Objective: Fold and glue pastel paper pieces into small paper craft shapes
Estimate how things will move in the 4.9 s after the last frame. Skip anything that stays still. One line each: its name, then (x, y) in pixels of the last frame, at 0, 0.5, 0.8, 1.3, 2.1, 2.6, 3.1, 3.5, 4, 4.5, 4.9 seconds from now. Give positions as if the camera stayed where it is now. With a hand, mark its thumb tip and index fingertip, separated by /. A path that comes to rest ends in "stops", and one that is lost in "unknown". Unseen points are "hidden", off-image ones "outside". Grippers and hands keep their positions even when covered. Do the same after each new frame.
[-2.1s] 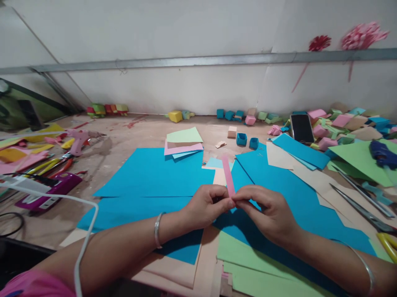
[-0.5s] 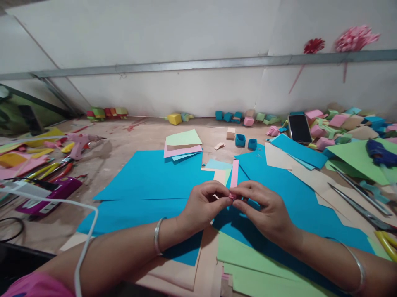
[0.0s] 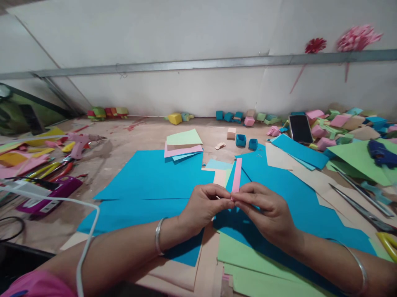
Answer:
pink paper strip: (237, 178) (234, 180) (228, 185) (233, 193) (230, 185) (233, 201) (234, 221) (234, 227) (234, 224) (234, 193) (236, 194)
left hand: (237, 204)/(233, 202) (237, 208)/(236, 204) (238, 206)/(235, 205) (236, 202)/(235, 205) (237, 201)/(235, 202) (240, 203)/(235, 200) (237, 201)/(233, 201) (242, 207)/(232, 198) (238, 199)/(224, 194) (238, 199)/(227, 196) (240, 207)/(230, 199)
right hand: (239, 203)/(229, 197) (243, 203)/(232, 204) (242, 204)/(239, 209) (241, 201)/(238, 204) (238, 200)/(236, 200) (237, 201)/(237, 202) (236, 202)/(235, 203) (237, 204)/(235, 205) (241, 206)/(232, 207) (237, 200)/(237, 202) (235, 203)/(242, 196)

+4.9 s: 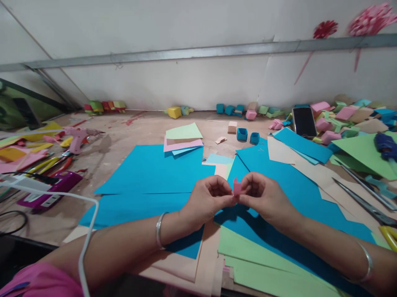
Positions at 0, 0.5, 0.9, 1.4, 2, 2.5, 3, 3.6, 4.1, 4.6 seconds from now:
pink paper strip: (237, 189) (231, 190) (237, 207) (236, 215) (230, 208) (233, 193) (234, 191) (235, 191) (235, 191) (235, 198)
left hand: (241, 201)/(230, 194) (243, 202)/(235, 199) (239, 200)/(235, 196) (244, 207)/(235, 196) (238, 193)/(229, 188) (240, 193)/(232, 193) (241, 201)/(233, 191) (238, 194)/(236, 195) (240, 195)/(235, 193) (240, 197)/(235, 194)
right hand: (236, 197)/(243, 191) (236, 200)/(236, 200) (238, 199)/(238, 199) (240, 200)/(239, 201) (240, 201)/(232, 206) (235, 196)/(238, 201) (236, 197)/(237, 198) (237, 195)/(233, 195) (237, 196)/(233, 195) (240, 197)/(238, 197)

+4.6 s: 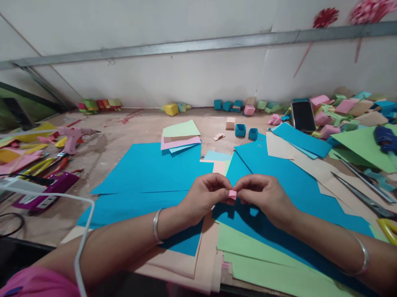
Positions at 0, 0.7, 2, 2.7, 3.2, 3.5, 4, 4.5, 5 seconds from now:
pink paper strip: (233, 195) (233, 204) (232, 191) (232, 197) (234, 198) (231, 196) (233, 198) (235, 190) (236, 181)
left hand: (238, 194)/(232, 191) (242, 206)/(230, 196) (238, 198)/(229, 188) (238, 197)/(230, 193) (239, 198)/(231, 194) (240, 199)/(227, 190) (240, 206)/(232, 197) (249, 213)/(237, 218) (234, 177)/(234, 181)
right hand: (238, 194)/(236, 194) (237, 199)/(240, 200) (235, 192)/(237, 192) (235, 196)/(236, 199) (237, 195)/(236, 200) (235, 195)/(235, 198) (239, 198)/(238, 207) (238, 209)/(245, 219) (239, 184)/(235, 185)

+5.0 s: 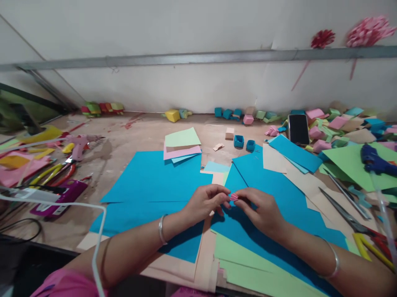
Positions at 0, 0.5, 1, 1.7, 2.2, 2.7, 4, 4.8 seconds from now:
pink paper strip: (234, 198) (231, 203) (230, 203) (225, 191) (227, 195) (227, 198) (230, 202) (230, 202)
blue hot glue gun: (375, 162) (375, 162) (375, 162) (378, 157) (338, 179) (279, 211) (272, 217) (271, 218)
left hand: (232, 196)/(232, 196) (231, 208)/(234, 194) (236, 204)/(233, 205) (231, 194)/(230, 194) (230, 198)/(233, 195) (230, 198)/(229, 198) (230, 202)/(232, 201) (232, 203)/(233, 204)
right hand: (236, 200)/(232, 201) (233, 205)/(231, 203) (234, 201)/(236, 201) (378, 163)/(385, 155) unknown

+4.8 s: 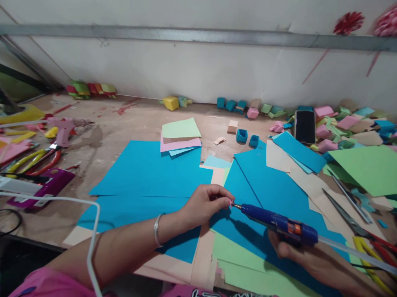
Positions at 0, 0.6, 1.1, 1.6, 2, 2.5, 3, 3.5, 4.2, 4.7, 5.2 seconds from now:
pink paper strip: (232, 201) (228, 185) (227, 189) (222, 186) (219, 181) (222, 189) hidden hidden hidden hidden hidden
blue hot glue gun: (279, 224) (301, 222) (304, 180) stops
small blue paper box: (254, 141) (254, 141) (254, 141) (254, 141) (251, 153) (230, 185) (224, 192) (218, 196) (214, 191) (215, 191) (222, 200)
left hand: (234, 203)/(235, 204) (230, 192)/(221, 190) (231, 192)/(223, 190) (227, 188)/(221, 188) (222, 181)/(221, 183) (224, 190)/(221, 193) (218, 190)/(217, 193) (208, 193)/(216, 184) (213, 190)/(219, 174) (212, 191)/(222, 181) (214, 201)/(228, 184)
right hand: (273, 248)/(280, 250) (295, 248)/(291, 253) (310, 194)/(305, 185) (262, 146)/(266, 132) (250, 159)/(249, 151) (234, 190)/(224, 182) (227, 198)/(220, 190) (225, 201)/(212, 189) (235, 199)/(213, 184) (253, 203)/(239, 196) (234, 202)/(218, 190)

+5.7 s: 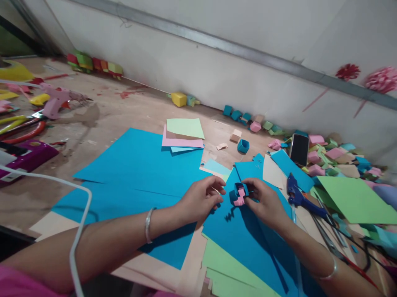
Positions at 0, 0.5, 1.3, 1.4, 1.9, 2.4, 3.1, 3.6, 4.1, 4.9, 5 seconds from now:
pink paper strip: (240, 198) (227, 205) (224, 199) (223, 196) (221, 194) (221, 195) (222, 195) (222, 195) (220, 191) (246, 177) (254, 175)
blue hot glue gun: (299, 196) (299, 196) (364, 202) (354, 215) (280, 214) (270, 222) (268, 222) (302, 196) (322, 185) (341, 201) (341, 201)
small blue paper box: (238, 194) (233, 201) (215, 195) (214, 193) (211, 191) (211, 192) (211, 192) (213, 192) (212, 191) (243, 183) (252, 181)
left hand: (223, 199)/(225, 187) (230, 206)/(236, 204) (227, 200)/(220, 199) (225, 197)/(219, 198) (224, 192)/(216, 196) (223, 193)/(217, 198) (222, 194)/(216, 197) (224, 194)/(217, 197) (223, 192)/(219, 193) (238, 189)/(240, 180) (234, 171)/(237, 162)
right hand: (245, 196)/(241, 184) (240, 203)/(234, 186) (337, 208)/(325, 203) (336, 226)/(321, 220) (276, 230)/(270, 240) (259, 238)/(265, 247) (256, 239)/(263, 244) (284, 206)/(286, 214) (329, 196)/(328, 189) (245, 178)/(240, 177) (255, 175)/(249, 178)

